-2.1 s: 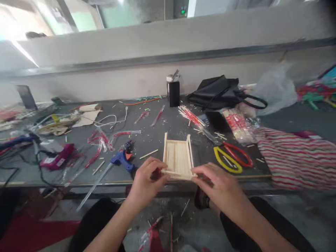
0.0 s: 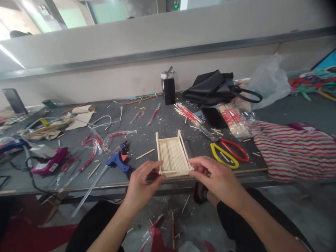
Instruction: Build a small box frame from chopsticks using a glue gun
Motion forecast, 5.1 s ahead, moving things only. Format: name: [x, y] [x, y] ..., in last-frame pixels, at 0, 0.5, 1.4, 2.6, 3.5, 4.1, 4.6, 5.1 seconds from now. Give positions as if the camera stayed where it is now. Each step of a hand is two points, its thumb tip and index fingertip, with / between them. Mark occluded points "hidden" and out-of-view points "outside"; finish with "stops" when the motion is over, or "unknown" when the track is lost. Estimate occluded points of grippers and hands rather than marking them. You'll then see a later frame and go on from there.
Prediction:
left hand: [162, 176]/[164, 164] [162, 175]/[163, 164] [165, 176]/[165, 165] [165, 175]/[167, 173] [164, 175]/[168, 175] stops
right hand: [193, 169]/[188, 166] [193, 169]/[191, 169] [193, 170]/[191, 170] [191, 171]/[189, 169] [190, 171]/[189, 175] stops

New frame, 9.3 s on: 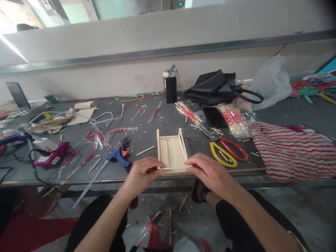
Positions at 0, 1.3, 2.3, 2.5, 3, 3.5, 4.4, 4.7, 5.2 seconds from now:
left hand: [166, 172]/[166, 171] [166, 172]/[167, 171] [166, 171]/[167, 170] [166, 172]/[166, 170] [165, 173]/[168, 166] [152, 165]/[153, 156] [149, 135]/[163, 135] [148, 141]/[153, 139] [150, 147]/[151, 141]
right hand: [188, 166]/[186, 167] [191, 169]/[186, 170] [190, 167]/[186, 171] [191, 167]/[186, 170] [191, 169]/[184, 165] [212, 153]/[204, 153] [193, 189]/[181, 178] [196, 166]/[188, 153] [205, 160]/[200, 155]

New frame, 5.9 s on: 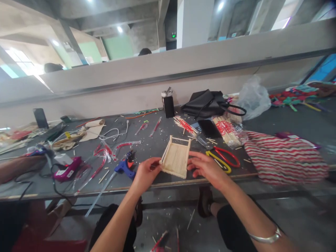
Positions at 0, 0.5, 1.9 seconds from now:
left hand: [162, 166]/[163, 161] [163, 173]/[163, 165] [147, 169]/[151, 173]
right hand: [190, 161]/[188, 154] [192, 179]/[187, 172] [212, 160]/[210, 155]

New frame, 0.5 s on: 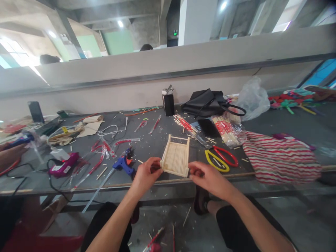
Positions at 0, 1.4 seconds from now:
short chopstick piece: [141, 162] [150, 168]
left hand: [162, 170]/[163, 162] [146, 167]/[150, 170]
right hand: [191, 176]/[186, 169] [213, 158]/[211, 154]

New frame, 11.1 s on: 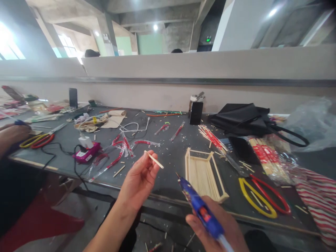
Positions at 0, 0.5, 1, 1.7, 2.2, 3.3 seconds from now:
short chopstick piece: [154, 160] [126, 165] [186, 184] [207, 192] [206, 189] [203, 189]
left hand: [147, 157]/[150, 153] [112, 156]/[118, 153] [183, 183]/[185, 182] [196, 195]/[196, 183] [197, 191]/[199, 184] [193, 189]/[195, 185]

